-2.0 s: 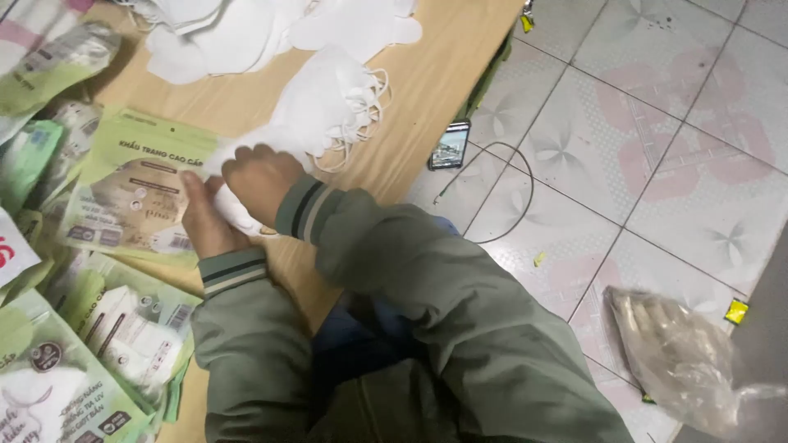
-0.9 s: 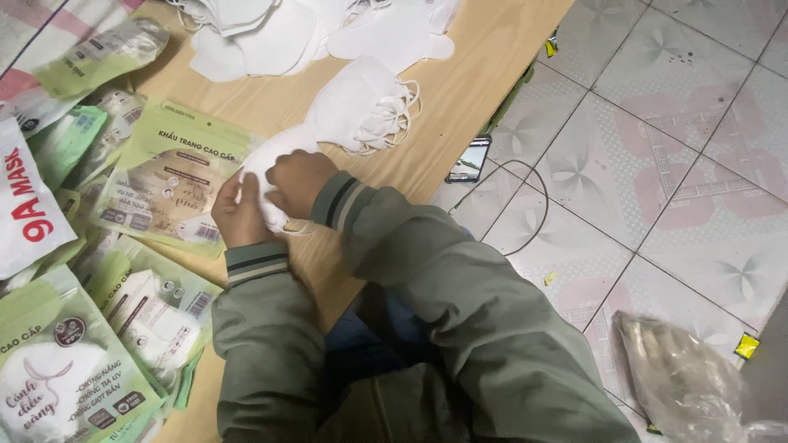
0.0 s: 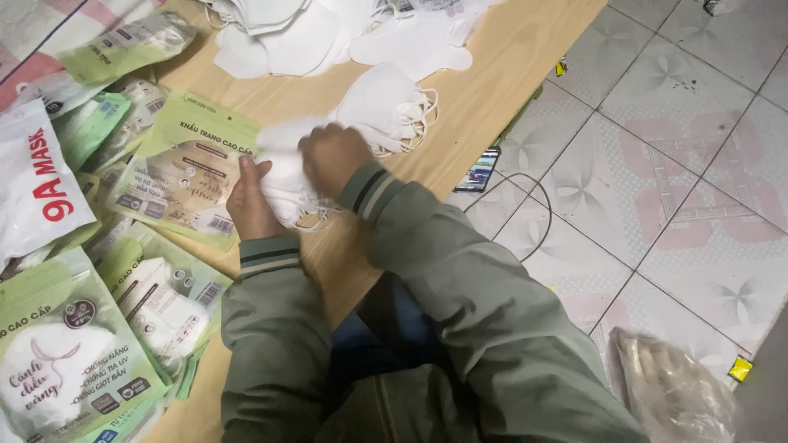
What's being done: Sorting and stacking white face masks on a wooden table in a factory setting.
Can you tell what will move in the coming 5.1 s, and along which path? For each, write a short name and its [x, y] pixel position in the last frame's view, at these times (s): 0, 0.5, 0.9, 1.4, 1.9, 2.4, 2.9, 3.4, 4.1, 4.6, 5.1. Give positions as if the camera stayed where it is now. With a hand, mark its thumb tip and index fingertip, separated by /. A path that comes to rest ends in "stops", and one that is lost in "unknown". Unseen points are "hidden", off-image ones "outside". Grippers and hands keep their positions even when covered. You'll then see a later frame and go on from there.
stack of white face masks: [288, 175] [299, 172] [306, 172] [303, 170] [309, 168] [300, 176] [307, 163] [298, 166] [312, 163] [312, 164] [292, 175]
left hand: [245, 158]/[270, 164] [270, 176]/[244, 156] [273, 174]/[272, 163] [270, 171]/[269, 168] [275, 177]/[272, 162] [262, 155]/[280, 160] [271, 171]/[267, 169] [261, 174]/[239, 158] [276, 176]/[269, 159] [271, 177]/[269, 164] [248, 163]/[276, 166]
right hand: [309, 156]/[311, 156] [379, 124]/[379, 114] [375, 106]/[373, 99] [320, 148]/[313, 146] [384, 122]/[383, 114] [311, 168]/[307, 164] [378, 136]/[377, 123] [326, 132]/[322, 115] [370, 149]/[371, 125] [374, 120]/[376, 120] [296, 159]/[295, 156]

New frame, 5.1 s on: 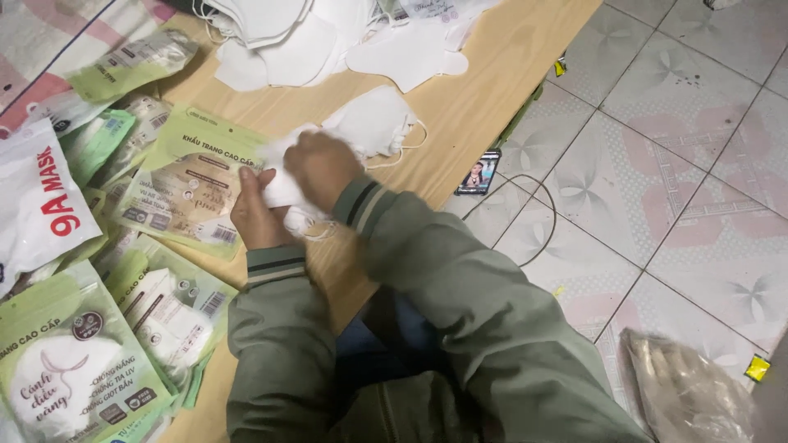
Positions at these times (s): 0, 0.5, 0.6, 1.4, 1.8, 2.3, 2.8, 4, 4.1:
stack of white face masks: [288, 182] [303, 171] [303, 172] [307, 170] [309, 170] [308, 169] [308, 170] [312, 186] [312, 179]
left hand: [243, 171]/[272, 174] [270, 182]/[260, 174] [272, 183]/[241, 168] [275, 184]/[272, 171] [274, 185]/[274, 171] [275, 183]/[274, 172] [275, 178]/[274, 169] [266, 183]/[265, 168] [229, 167]/[267, 162]
right hand: [292, 166]/[291, 163] [358, 157]/[361, 128] [364, 153]/[365, 137] [379, 142]/[376, 132] [377, 129]/[377, 125] [370, 130]/[375, 115] [357, 95]/[357, 102] [306, 138]/[304, 135] [306, 154]/[303, 151]

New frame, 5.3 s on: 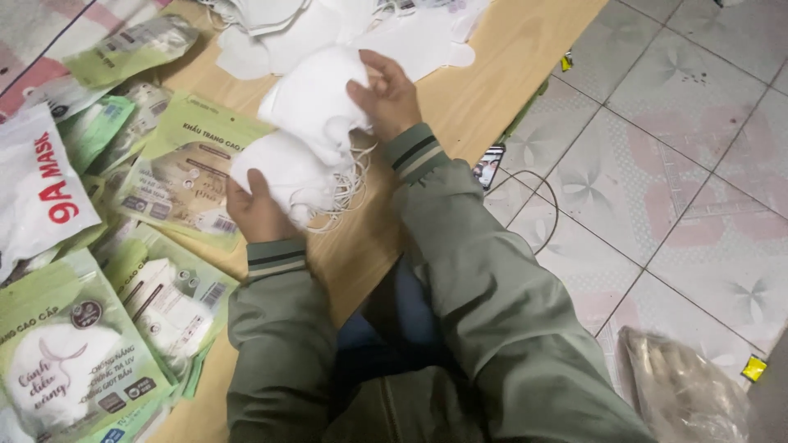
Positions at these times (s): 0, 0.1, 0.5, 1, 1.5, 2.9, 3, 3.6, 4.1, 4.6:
stack of white face masks: [289, 176] [292, 188] [293, 193] [289, 199] [285, 184] [343, 114] stops
stack of white face masks: [318, 98] [298, 126] [295, 150] [291, 143] [206, 168] [272, 165] [263, 162] [278, 161] [276, 162] [284, 162]
left hand: [251, 171]/[249, 161] [241, 166]/[246, 158] [250, 165]/[260, 152] [241, 161]/[257, 148] [221, 185]/[217, 165] [230, 166]/[253, 164] [248, 165]/[261, 160] [257, 177]/[249, 162] [257, 167]/[260, 169] [261, 180]/[244, 161]
right hand: [349, 86]/[361, 55] [328, 104]/[335, 76] [318, 112]/[325, 102] [315, 107]/[320, 103] [280, 207]/[270, 144] [340, 121]/[332, 118] [314, 145]/[309, 141] [371, 128]/[365, 118] [290, 175]/[285, 169] [374, 125]/[370, 114]

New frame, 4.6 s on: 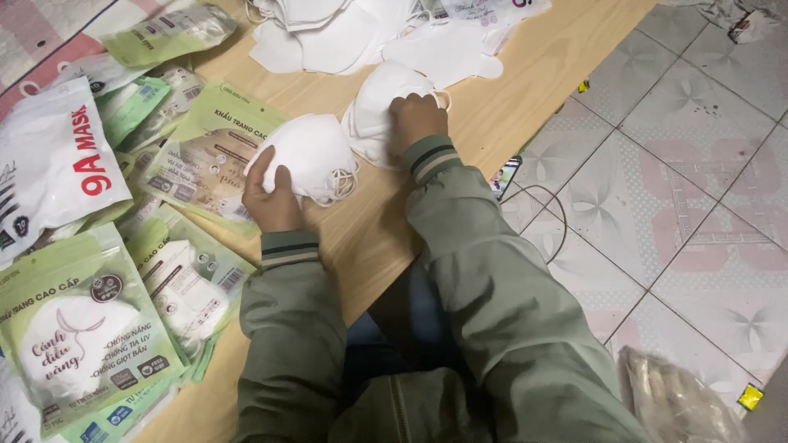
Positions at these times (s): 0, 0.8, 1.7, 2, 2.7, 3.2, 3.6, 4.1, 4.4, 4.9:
left hand: [285, 170]/[270, 150] [285, 168]/[279, 154] [284, 167]/[263, 152] [284, 171]/[269, 151] [291, 166]/[264, 146] [293, 169]/[288, 156] [286, 148]/[294, 153] [284, 166]/[285, 167] stops
right hand: [398, 127]/[394, 116] [394, 123]/[394, 117] [384, 131]/[384, 121] [376, 109]/[375, 106] [398, 130]/[396, 119] [392, 117]/[393, 116] [326, 144]/[329, 140] [391, 137]/[390, 126] [376, 110]/[374, 106] [353, 132]/[350, 126]

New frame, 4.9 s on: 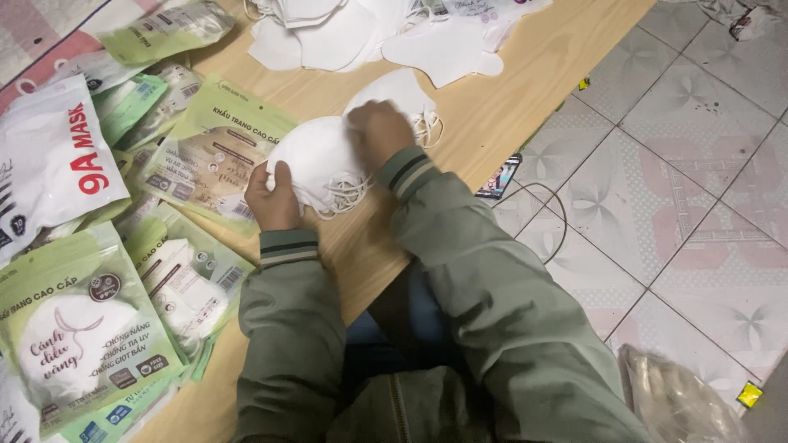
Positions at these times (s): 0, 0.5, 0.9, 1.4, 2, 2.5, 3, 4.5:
stack of white face masks: [315, 161] [327, 164] [316, 159] [326, 163] [334, 162] [333, 159] [335, 156] [342, 155]
left hand: [279, 164]/[279, 161] [283, 166]/[282, 162] [274, 168]/[271, 156] [292, 166]/[241, 147] [296, 169]/[298, 154] [297, 143]/[312, 153] [300, 164]/[274, 139] [294, 147]/[302, 148]
right hand: [352, 130]/[348, 123] [389, 126]/[386, 121] [320, 142]/[318, 142] [366, 129]/[360, 118] [387, 120]/[385, 116] [318, 163]/[312, 159] [389, 132]/[383, 120] [364, 110]/[360, 101]

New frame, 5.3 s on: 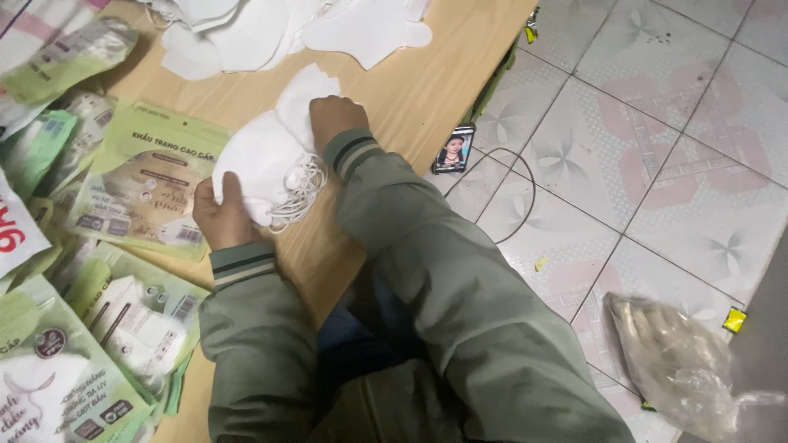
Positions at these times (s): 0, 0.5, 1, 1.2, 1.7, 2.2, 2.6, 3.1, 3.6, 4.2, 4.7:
stack of white face masks: [310, 101] [306, 104] [282, 61] [235, 93] [225, 151] [214, 150] [210, 160] [194, 165] [146, 179] [176, 185] [202, 191]
stack of white face masks: [265, 166] [262, 167] [264, 168] [252, 179] [241, 200] [241, 200] [241, 200] [241, 200] [230, 187] [295, 106] [300, 105]
left hand: [229, 174]/[227, 173] [239, 181]/[235, 166] [243, 182]/[237, 171] [227, 172]/[229, 168] [206, 164]/[219, 158] [186, 165]/[236, 162] [212, 165]/[212, 169] [196, 180]/[186, 160] [151, 184]/[168, 165] [192, 180]/[160, 179] [217, 187]/[210, 168]
right hand: [328, 130]/[320, 126] [323, 99]/[340, 90] [328, 53]/[328, 50] [295, 69]/[292, 70] [292, 113]/[295, 114] [274, 111]/[273, 113] [327, 105]/[346, 75] [280, 68]/[284, 61] [232, 145]/[231, 117] [303, 136]/[293, 105] [311, 103]/[309, 99]

